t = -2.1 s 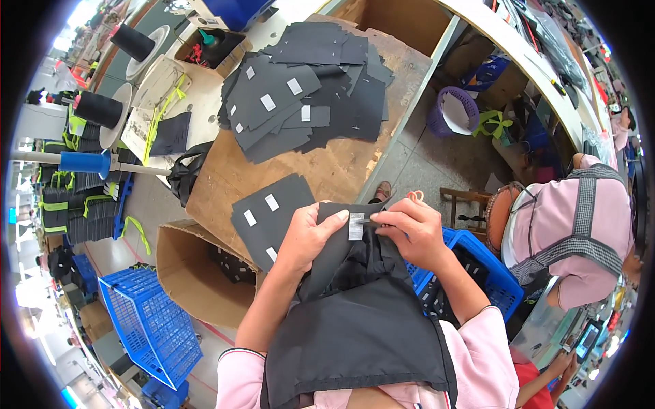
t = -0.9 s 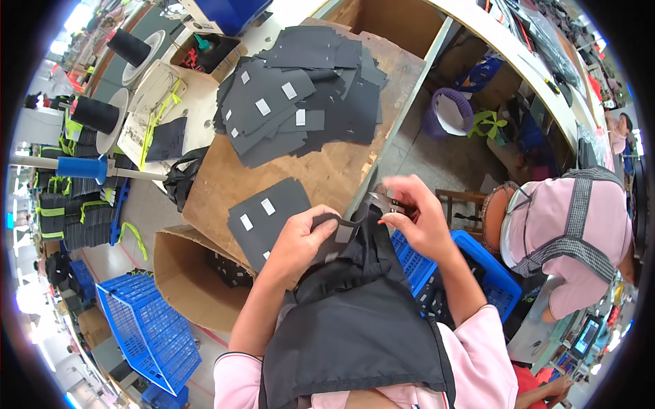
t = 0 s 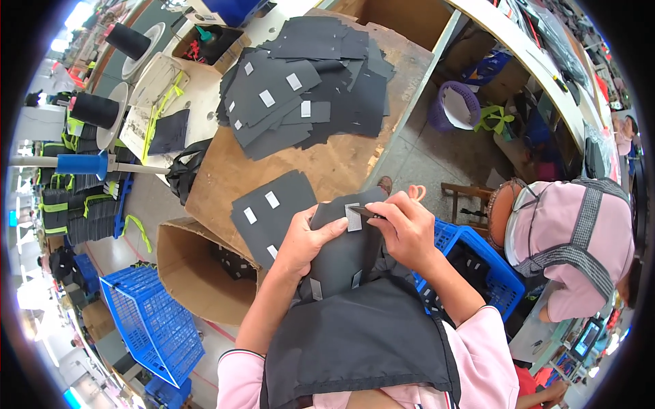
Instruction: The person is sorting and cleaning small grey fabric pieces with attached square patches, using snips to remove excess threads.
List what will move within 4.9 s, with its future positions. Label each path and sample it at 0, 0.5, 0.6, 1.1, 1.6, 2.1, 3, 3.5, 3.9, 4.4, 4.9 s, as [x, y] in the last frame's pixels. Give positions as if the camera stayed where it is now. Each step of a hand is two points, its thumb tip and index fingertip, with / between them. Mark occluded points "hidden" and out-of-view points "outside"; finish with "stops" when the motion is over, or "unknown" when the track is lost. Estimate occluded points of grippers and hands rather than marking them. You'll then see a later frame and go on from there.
thread snips with orange cord: [368, 213] [380, 221] [373, 210] [371, 187] [367, 205] [357, 229] [369, 201] [355, 231] [362, 231] [343, 126] [325, 89]
grey fabric piece with patches: [343, 243] [307, 195] [301, 196] [298, 194] [319, 249] [319, 248] [336, 245] [329, 246] [329, 247] [258, 222] [258, 222]
grey fabric piece with patches: [273, 86] [273, 86] [273, 86] [273, 86] [273, 86] [273, 86] [273, 86] [273, 86] [273, 86] [273, 86] [266, 99]
left hand: [347, 221]/[347, 211] [283, 183]/[287, 177] [280, 193]/[283, 182] [269, 240]/[239, 204] [330, 228]/[326, 213] [332, 229]/[327, 216] [330, 219]/[326, 211] [324, 215]/[315, 206] [324, 215]/[315, 211] [255, 223]/[217, 212] [275, 190]/[228, 168]
right hand: [376, 219]/[375, 207] [365, 227]/[355, 219] [355, 219]/[343, 213] [349, 194]/[356, 193] [357, 209]/[360, 189] [358, 235]/[358, 218] [356, 210]/[366, 190] [357, 240]/[359, 223] [361, 240]/[361, 226] [331, 132]/[335, 128] [306, 91]/[314, 92]

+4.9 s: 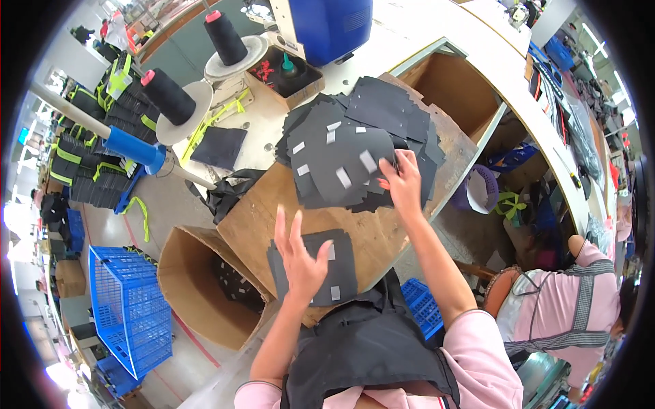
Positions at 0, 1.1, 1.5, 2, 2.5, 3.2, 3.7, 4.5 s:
thread snips with orange cord: [397, 166] [402, 278] [416, 282] [435, 280] [418, 302] [424, 303] [435, 276] [413, 294]
grey fabric piece with patches: [346, 158] [379, 298] [381, 299] [386, 304] [387, 307] [378, 277] [406, 273] [384, 307]
left hand: [331, 244]/[298, 213] [381, 273]/[378, 264] [383, 276]/[380, 267] [378, 264]/[378, 258] [389, 282]/[381, 275] [357, 250]/[351, 246] [410, 301]/[409, 231] [399, 293]/[397, 285]
right hand: [381, 162]/[386, 165] [403, 287]/[408, 275] [409, 285]/[417, 271] [417, 292]/[420, 293] [410, 306]/[422, 295] [407, 303]/[409, 286] [417, 281]/[417, 278] [411, 298]/[420, 287]

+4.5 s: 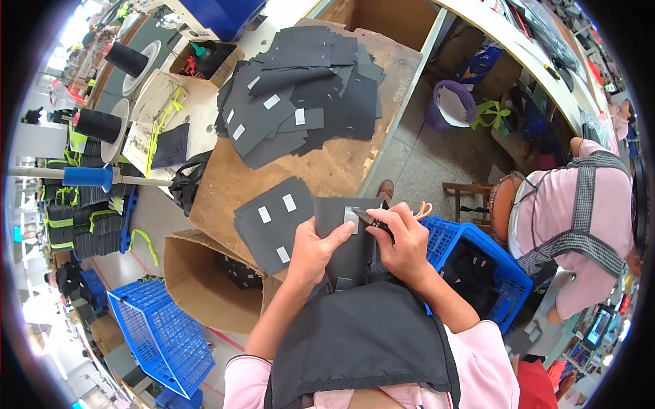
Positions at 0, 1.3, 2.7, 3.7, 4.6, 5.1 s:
thread snips with orange cord: [372, 221] [383, 229] [334, 135] [398, 200] [380, 220] [398, 212]
grey fabric piece with patches: [345, 243] [346, 238] [277, 225] stops
grey fabric piece with patches: [253, 108] [253, 108] [253, 108] [364, 219] [359, 246] [356, 238]
left hand: [351, 223]/[351, 216] [337, 216]/[328, 208] [261, 229]/[224, 222] [328, 194]/[336, 168] [349, 205]/[355, 214] [353, 209]/[356, 220]
right hand: [373, 227]/[376, 210] [376, 235]/[379, 215] [322, 141]/[329, 133] [389, 219]/[367, 202] [385, 229]/[387, 215] [390, 214]/[389, 197]

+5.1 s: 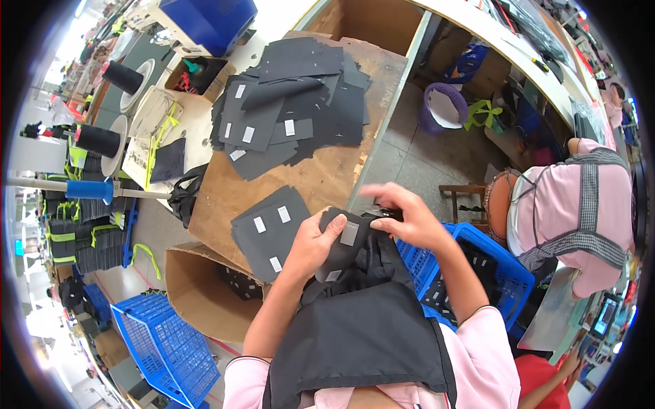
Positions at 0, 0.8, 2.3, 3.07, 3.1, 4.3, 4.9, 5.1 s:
thread snips with orange cord: [387, 214] [389, 228] [438, 215] [412, 240] [410, 239] [390, 209] [378, 277] [380, 278]
grey fabric piece with patches: [343, 240] [350, 241] [379, 206] [368, 254] [369, 255] [338, 235] [350, 286] [356, 299]
left hand: [342, 213]/[346, 224] [346, 226]/[347, 222] [328, 214]/[286, 181] [375, 235]/[374, 227] [377, 235]/[376, 227] [326, 221]/[330, 213] [349, 276]/[355, 253] [361, 288]/[367, 263]
right hand: [379, 216]/[377, 200] [382, 235]/[385, 217] [417, 216]/[420, 218] [407, 245]/[414, 228] [406, 246]/[412, 228] [383, 212]/[368, 195] [368, 280]/[382, 264] [381, 282]/[386, 272]

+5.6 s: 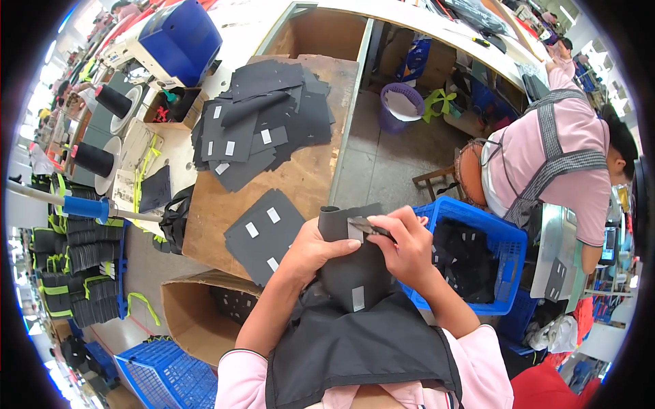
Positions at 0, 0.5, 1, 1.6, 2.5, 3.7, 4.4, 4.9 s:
thread snips with orange cord: [372, 229] [374, 225] [364, 224] [325, 211] [341, 205] [334, 239] [443, 254] [431, 256]
grey fabric piece with patches: [354, 256] [326, 240] [305, 224] [273, 232] stops
grey fabric piece with patches: hidden hidden hidden hidden [236, 107] [352, 197] [398, 258] [403, 266]
bunch of grey fabric pieces: [230, 145] [230, 145] [230, 145] [230, 145] [270, 98] [261, 144] stops
left hand: [358, 243]/[359, 226] [319, 221]/[320, 208] [288, 211]/[286, 199] [250, 144]/[216, 123] [226, 103]/[230, 105] [287, 176]/[327, 174] [411, 233]/[411, 234] [417, 242]/[417, 243]
right hand: [375, 234]/[377, 220] [367, 223]/[371, 206] [348, 235]/[348, 233] [312, 211]/[312, 210] [328, 206]/[325, 208] [334, 242]/[337, 233] [427, 255]/[443, 243] [427, 263]/[438, 253]

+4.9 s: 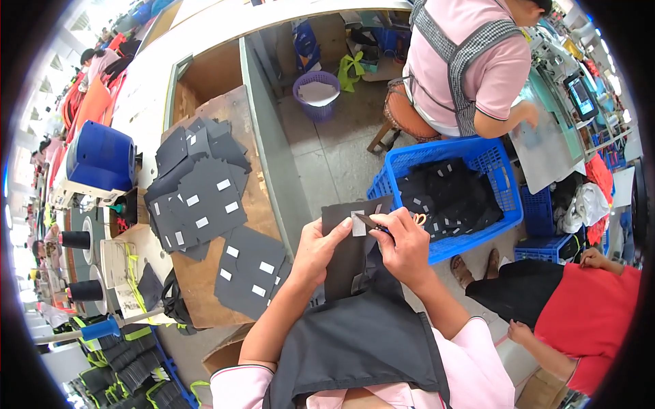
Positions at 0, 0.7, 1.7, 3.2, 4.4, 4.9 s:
thread snips with orange cord: [372, 224] [368, 228] [387, 224] [369, 223] [374, 219] [363, 246]
grey fabric piece with patches: [350, 248] [348, 246] [359, 245] [334, 254] [331, 248] [314, 221]
left hand: [349, 220]/[354, 219] [344, 224]/[348, 219] [354, 227]/[356, 225] [324, 232]/[330, 227] [320, 231]/[321, 221] [293, 218]/[291, 205]
right hand: [375, 233]/[377, 218] [366, 234]/[369, 220] [377, 233]/[380, 224] [359, 230]/[366, 208] [366, 226]/[372, 214] [356, 233]/[348, 245]

